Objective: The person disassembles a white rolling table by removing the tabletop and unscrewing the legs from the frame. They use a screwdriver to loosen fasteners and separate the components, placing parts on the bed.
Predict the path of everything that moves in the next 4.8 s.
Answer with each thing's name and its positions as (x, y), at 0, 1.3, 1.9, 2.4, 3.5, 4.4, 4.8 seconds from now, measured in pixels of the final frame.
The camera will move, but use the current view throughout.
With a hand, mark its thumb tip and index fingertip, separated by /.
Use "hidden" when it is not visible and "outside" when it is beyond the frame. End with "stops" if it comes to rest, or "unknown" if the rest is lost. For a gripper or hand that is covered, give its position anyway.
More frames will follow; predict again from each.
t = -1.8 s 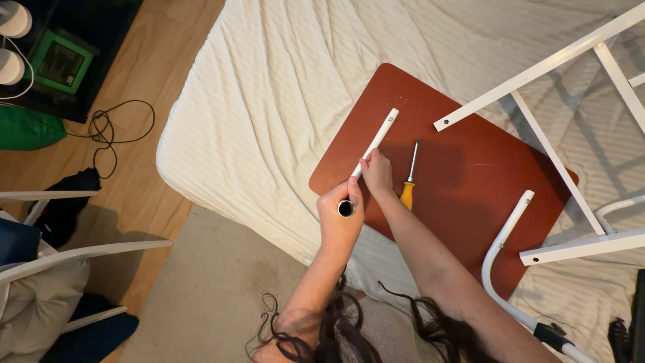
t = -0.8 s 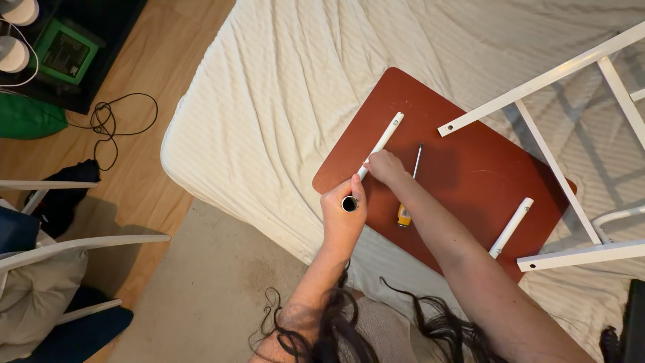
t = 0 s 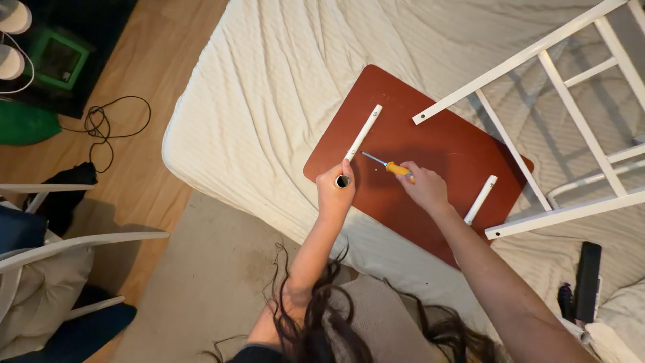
yellow-handled screwdriver: (389, 166) (359, 148) (360, 152) (359, 150) (369, 141) (367, 141) (361, 146)
right hand: (399, 177)/(403, 167) (370, 148)/(361, 142) (364, 146)/(361, 132) (366, 149)/(352, 135) (365, 150)/(376, 138) (370, 143)/(372, 129) (363, 145)/(354, 131)

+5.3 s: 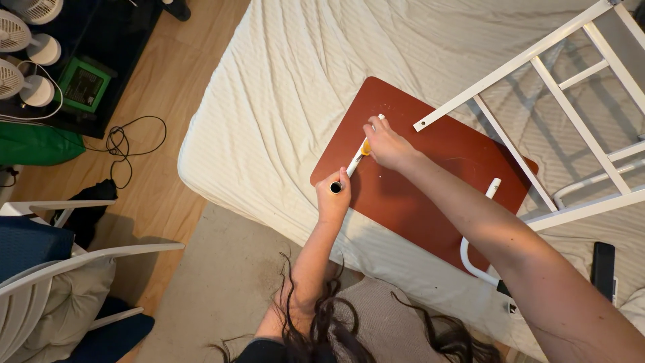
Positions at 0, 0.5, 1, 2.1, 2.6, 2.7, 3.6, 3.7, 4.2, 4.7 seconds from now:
yellow-handled screwdriver: (366, 148) (369, 149) (373, 155) (377, 161) (381, 160) (383, 159) (363, 144) (357, 144) (345, 145) (347, 148)
right hand: (369, 151)/(366, 132) (377, 153)/(369, 135) (381, 158)/(380, 138) (386, 174)/(387, 158) (403, 171)/(395, 156) (404, 168)/(400, 156) (363, 161)/(374, 153) (357, 160)/(367, 151) (356, 156)/(356, 148) (358, 158)/(358, 149)

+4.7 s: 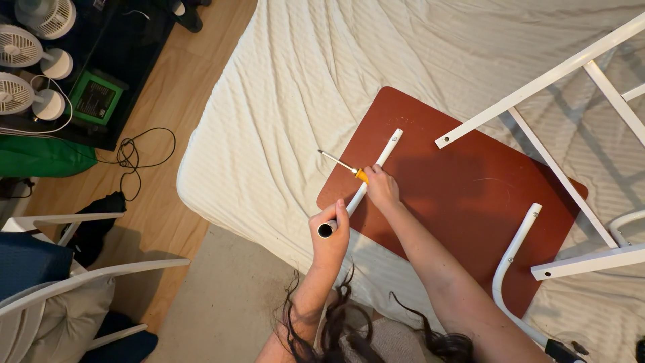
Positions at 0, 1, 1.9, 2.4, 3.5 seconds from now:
yellow-handled screwdriver: (355, 171) (362, 160) (491, 231) (559, 257) outside
left hand: (342, 201)/(343, 219) (341, 201)/(339, 222) (339, 200)/(341, 223) (336, 199)/(340, 202) (333, 183)/(333, 207)
right hand: (367, 182)/(367, 172) (369, 179)/(373, 171) (470, 248)/(475, 243) (521, 269)/(530, 267) (606, 347)/(612, 351)

